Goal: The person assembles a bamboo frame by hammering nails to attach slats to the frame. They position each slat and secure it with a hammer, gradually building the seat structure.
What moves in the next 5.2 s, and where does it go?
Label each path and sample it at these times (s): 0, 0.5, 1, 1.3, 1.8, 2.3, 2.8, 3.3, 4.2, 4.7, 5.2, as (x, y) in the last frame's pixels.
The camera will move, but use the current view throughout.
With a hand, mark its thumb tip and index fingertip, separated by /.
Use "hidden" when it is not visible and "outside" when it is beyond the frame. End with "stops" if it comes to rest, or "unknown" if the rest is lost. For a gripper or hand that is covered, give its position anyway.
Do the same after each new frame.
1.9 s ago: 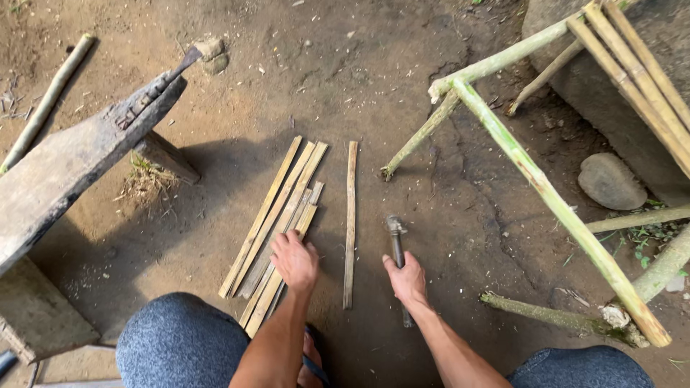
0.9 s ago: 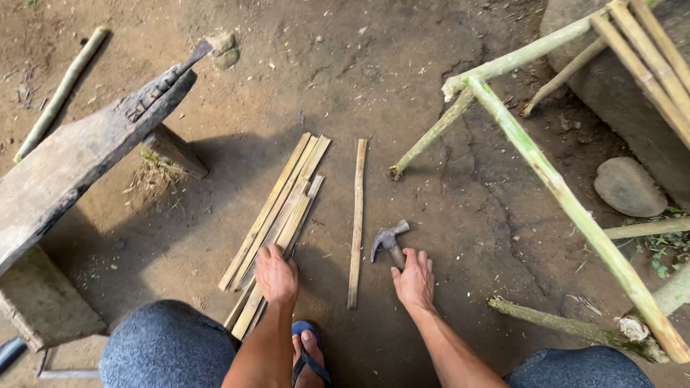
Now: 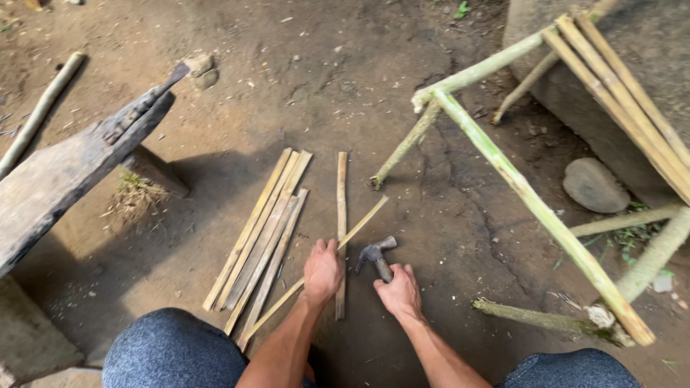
claw hammer: (385, 273) (397, 299) stops
wide yellow bamboo slat: (317, 269) (359, 225) (393, 215) (517, 224) (592, 194) (583, 166) (586, 149) (592, 142) (610, 134) stops
left hand: (338, 254)/(335, 245) (360, 221)/(358, 212) (391, 195)/(395, 204) (491, 183)/(491, 191) (556, 161)/(541, 153) (550, 138)/(540, 129) (550, 123)/(548, 125) (559, 121)/(556, 124) (534, 129)/(540, 133) (344, 211)/(343, 217) (280, 247)/(271, 238)
right hand: (377, 281)/(391, 268) (386, 271)/(394, 263) (440, 309)/(453, 307) (581, 339)/(590, 321) outside (663, 263)/(682, 249) (669, 242)/outside (676, 236)/outside (654, 241)/(662, 232) (440, 267)/(440, 256) (332, 254)/(341, 248)

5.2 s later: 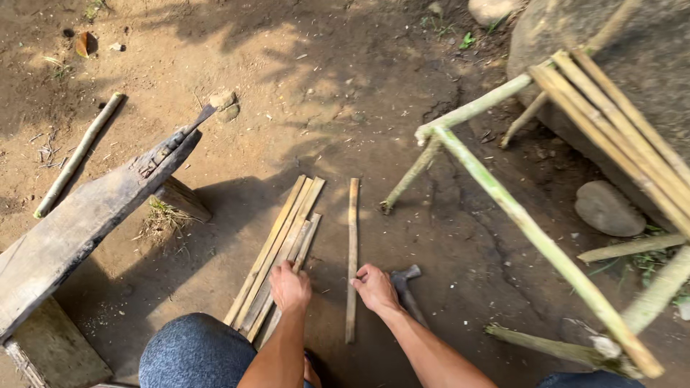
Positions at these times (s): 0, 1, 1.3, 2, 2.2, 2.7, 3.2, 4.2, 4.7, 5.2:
narrow wavy bamboo slat: (353, 260) (365, 228) (395, 211) (582, 199) (586, 194) (587, 180) (597, 174) (602, 172) stops
left hand: (303, 273)/(294, 264) (376, 244)/(377, 246) (405, 217)/(409, 211) (590, 195)/(583, 191) (590, 189)/(584, 186) (591, 176)/(587, 182) (602, 171)/(596, 180) (521, 198)/(520, 199) (323, 254)/(320, 255) (295, 282)/(284, 273)
right hand: (352, 281)/(360, 274) (382, 278)/(389, 269) (446, 304)/(440, 301) outside/(681, 315) outside/(684, 298) outside outside (633, 279)/(634, 272) (393, 280)/(395, 275) (361, 283)/(364, 281)

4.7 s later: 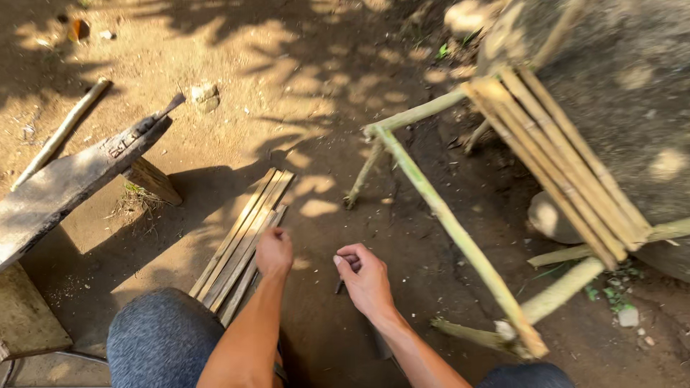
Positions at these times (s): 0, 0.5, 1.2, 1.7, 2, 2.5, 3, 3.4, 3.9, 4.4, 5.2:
narrow brown bamboo slat: (252, 267) (249, 256) (303, 185) (456, 180) (526, 190) (533, 187) (531, 186) (531, 183) (522, 171) stops
pale bamboo slat: (233, 232) (233, 232) (233, 232) (233, 232) (233, 232) (233, 232) (233, 232) (233, 232) (233, 232) (233, 232) (233, 211)
left hand: (284, 233)/(281, 234) (258, 259)/(249, 250) (303, 190)/(302, 192) (436, 165)/(432, 162) (509, 170)/(493, 159) (525, 169)/(505, 159) (523, 171)/(501, 161) (525, 169)/(497, 158) (520, 157)/(513, 149) (386, 169)/(389, 171) (255, 230)/(239, 218)
right hand: (337, 258)/(340, 253) (316, 263)/(320, 262) (338, 262)/(345, 259) (532, 304)/(527, 291) (612, 310)/(599, 300) (614, 288)/(605, 284) (626, 288)/(623, 290) (632, 279)/(632, 287) (641, 271)/(638, 278) (451, 255)/(451, 252) (318, 243)/(323, 243)

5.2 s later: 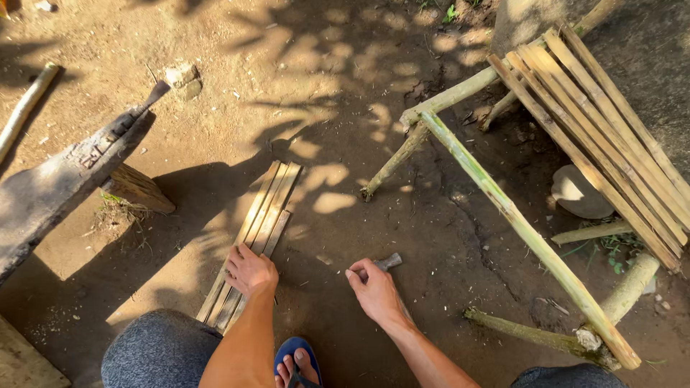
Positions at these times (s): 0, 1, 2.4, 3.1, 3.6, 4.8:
pale bamboo slat: (239, 241) (347, 190) (585, 209) (575, 196) (573, 191) (566, 186)
left hand: (263, 256)/(243, 244) (355, 204)/(358, 215) (555, 198)/(543, 186) (549, 187)/(535, 179) (549, 183)/(539, 182) (430, 222)/(426, 222)
right hand: (349, 273)/(353, 270) (389, 269)/(391, 262) (655, 313)/(649, 303) (668, 302)/(669, 301) (672, 301)/(674, 299) (557, 292)/(558, 287)

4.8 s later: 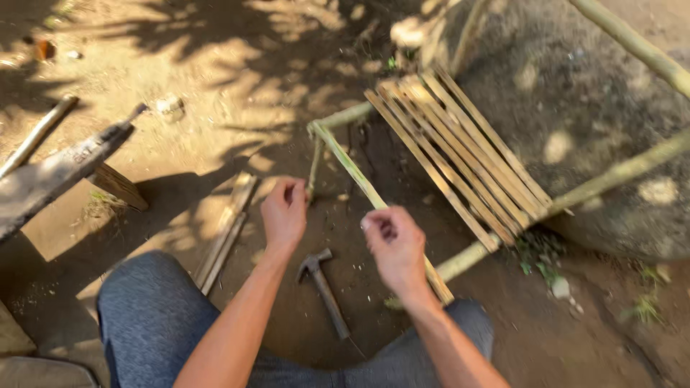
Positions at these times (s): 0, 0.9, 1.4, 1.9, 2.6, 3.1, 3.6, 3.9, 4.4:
tan bamboo slat: (223, 232) (221, 237) (242, 209) (287, 178) (403, 178) (407, 185) (413, 182) stops
broad tan bamboo slat: (232, 233) (231, 241) (250, 212) (297, 184) (378, 186) (390, 190) (397, 190) stops
left hand: (299, 187)/(301, 189) (225, 267)/(208, 258) (244, 233)/(232, 233) (291, 199)/(296, 202) (382, 191)/(379, 194) (404, 201)/(397, 201) (413, 209)/(399, 198) (424, 205)/(402, 202) (435, 206)/(402, 204)
right hand: (366, 223)/(369, 220) (257, 262)/(262, 262) (267, 256)/(271, 257) (303, 239)/(307, 232) (434, 235)/(437, 230) (438, 234)/(437, 216) (473, 268)/(479, 257) (476, 267)/(484, 260) (469, 268)/(473, 264)

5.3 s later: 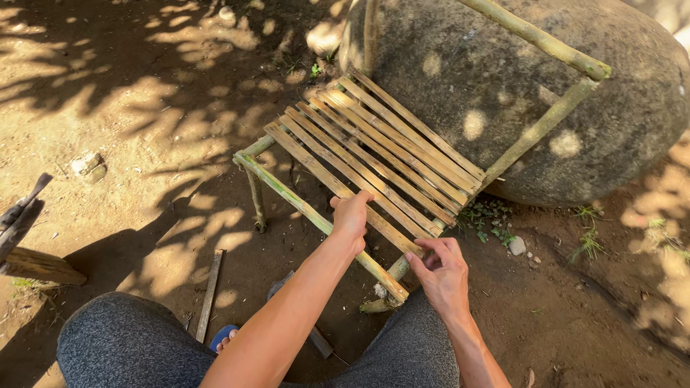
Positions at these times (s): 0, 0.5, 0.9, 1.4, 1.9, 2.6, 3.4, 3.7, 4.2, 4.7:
broad tan bamboo slat: (344, 190) (335, 184) (335, 184) (335, 184) (335, 184) (335, 184) (335, 184) (334, 177) (335, 173) (325, 165)
weathered bamboo slat: (210, 295) (210, 295) (210, 295) (196, 305) (197, 235) (299, 175) (295, 173) (299, 169) stops
left hand: (374, 192)/(350, 197) (279, 210)/(274, 202) (188, 260)/(185, 257) (199, 327)/(180, 320) (197, 251)/(188, 249) (295, 167)/(295, 156) (298, 172)/(297, 174) (306, 162)/(313, 149) (310, 170)/(318, 155) (317, 162)/(332, 138)
right hand: (408, 256)/(415, 242) (326, 250)/(327, 242) (230, 279)/(232, 273) (228, 270)/(230, 264) (234, 276)/(238, 269) (354, 233)/(365, 217) (351, 228)/(362, 225) (377, 222)/(392, 219) (381, 225)/(399, 221) (396, 215)/(417, 209)

